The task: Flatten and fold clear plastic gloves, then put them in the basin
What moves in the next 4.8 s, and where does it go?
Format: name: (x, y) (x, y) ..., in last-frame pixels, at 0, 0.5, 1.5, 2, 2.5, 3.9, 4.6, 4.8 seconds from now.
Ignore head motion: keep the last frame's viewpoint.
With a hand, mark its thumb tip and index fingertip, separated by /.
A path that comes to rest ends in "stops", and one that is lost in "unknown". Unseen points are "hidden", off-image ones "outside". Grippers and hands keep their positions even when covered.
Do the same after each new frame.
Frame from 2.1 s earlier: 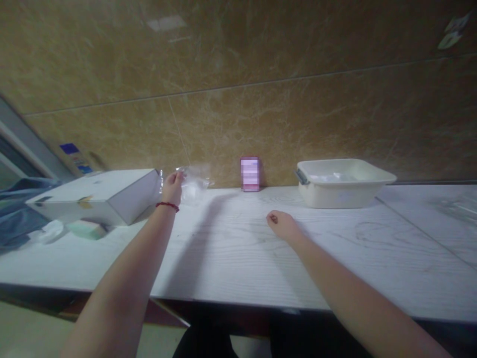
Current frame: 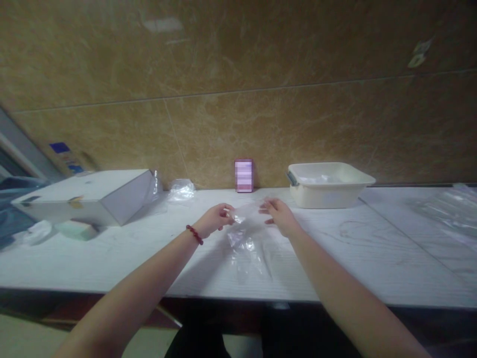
clear plastic glove: (248, 242) (251, 235) (245, 221) (243, 209) (242, 205) (243, 184) (241, 202) (246, 213)
left hand: (237, 219)/(236, 213) (240, 222)/(236, 220) (231, 205)/(227, 207) (221, 188)/(222, 190) (224, 206)/(226, 197) (228, 174)/(226, 175) (224, 195)/(226, 194) (232, 217)/(232, 217)
right hand: (264, 203)/(264, 204) (266, 202)/(266, 204) (266, 196)/(263, 194) (261, 189)/(261, 189) (260, 187)/(259, 186) (257, 168)/(254, 167) (260, 193)/(258, 196) (263, 219)/(258, 220)

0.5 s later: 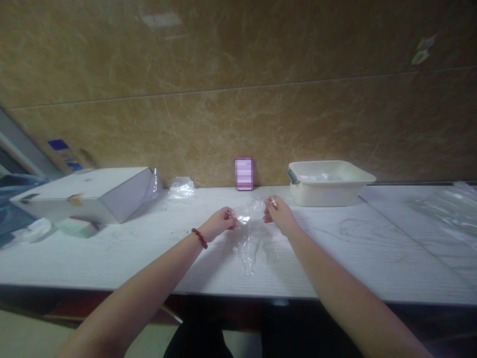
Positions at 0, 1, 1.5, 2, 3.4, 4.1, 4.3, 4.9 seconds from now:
clear plastic glove: (250, 233) (244, 219) (243, 207) (242, 203) (243, 182) (241, 200) (246, 211) (249, 230)
left hand: (240, 220)/(236, 218) (231, 203)/(227, 205) (221, 186)/(221, 188) (224, 204)/(226, 195) (228, 172)/(226, 173) (224, 193)/(226, 192) (231, 215)/(231, 215) (234, 239)/(240, 231)
right hand: (266, 200)/(266, 202) (266, 194)/(263, 192) (261, 187)/(261, 187) (260, 185)/(259, 184) (257, 166)/(255, 165) (260, 191)/(258, 194) (263, 217)/(258, 218) (265, 244)/(256, 243)

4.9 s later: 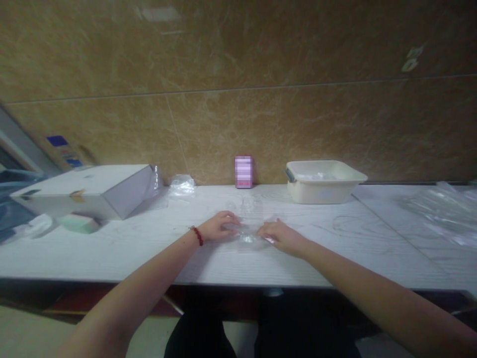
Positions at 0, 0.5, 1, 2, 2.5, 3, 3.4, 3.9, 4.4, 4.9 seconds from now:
left hand: (236, 233)/(241, 226) (232, 227)/(238, 229) (262, 257)/(259, 233) unknown
right hand: (264, 237)/(256, 237) (269, 256)/(257, 235) (251, 231)/(244, 225) (260, 204)/(259, 197) (264, 199)/(265, 195) (244, 222)/(238, 216) (241, 215)/(241, 204) (240, 203)/(242, 194) (243, 232)/(243, 216) (239, 250)/(240, 229)

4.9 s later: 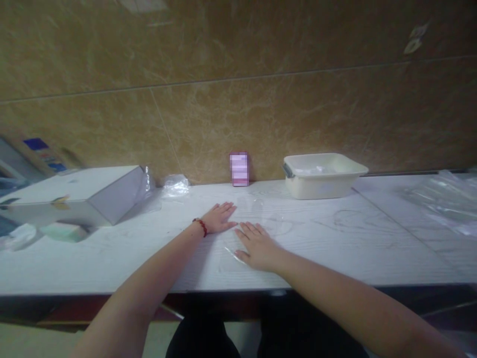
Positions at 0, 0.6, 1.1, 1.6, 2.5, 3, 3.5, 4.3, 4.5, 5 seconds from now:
left hand: (234, 224)/(236, 207) (229, 221)/(229, 209) (229, 260)/(231, 223) (226, 269)/(231, 226) (258, 229)/(261, 220) (261, 251)/(268, 239) (260, 239)/(265, 231) (259, 222)/(258, 226) (257, 227)/(256, 229) (251, 231)/(253, 227)
right hand: (236, 253)/(236, 230) (236, 253)/(237, 230) (236, 253)/(236, 230) (252, 238)/(252, 218) (280, 217)/(281, 215) (280, 214)/(279, 215) (276, 225)/(276, 224) (266, 226)/(267, 225) (271, 222)/(268, 223) (270, 235)/(266, 229)

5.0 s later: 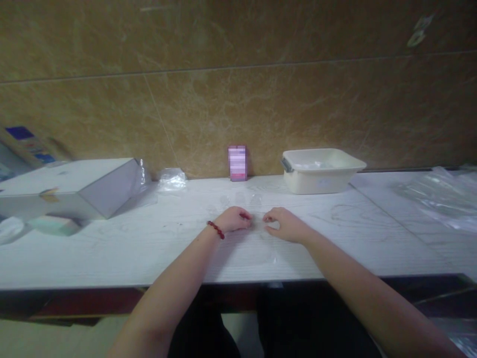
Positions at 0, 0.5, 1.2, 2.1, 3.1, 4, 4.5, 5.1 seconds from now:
left hand: (249, 225)/(251, 221) (246, 225)/(250, 219) (247, 222)/(249, 216) (244, 226)/(245, 218) (253, 229)/(255, 220) (204, 203)/(203, 203) (210, 203)/(209, 206) (211, 205)/(210, 208)
right hand: (268, 228)/(264, 223) (265, 233)/(262, 222) (266, 235)/(261, 218) (268, 239)/(260, 221) (269, 240)/(260, 221) (268, 234)/(261, 217) (268, 232)/(262, 217) (266, 226)/(262, 217)

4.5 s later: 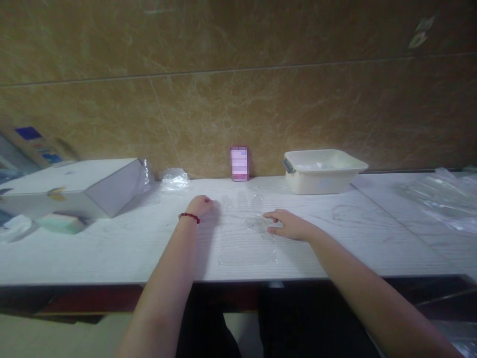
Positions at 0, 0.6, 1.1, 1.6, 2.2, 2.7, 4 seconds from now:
left hand: (213, 203)/(211, 206) (213, 205)/(212, 207) (221, 195)/(219, 197) (231, 200)/(226, 196) (229, 219)/(228, 208) (226, 217)/(227, 211) (217, 211)/(225, 213)
right hand: (269, 231)/(264, 217) (267, 226)/(264, 216) (246, 204)/(245, 197) (236, 207)/(233, 194) (238, 206)/(234, 203) (245, 212)/(240, 213) (238, 211)/(234, 210)

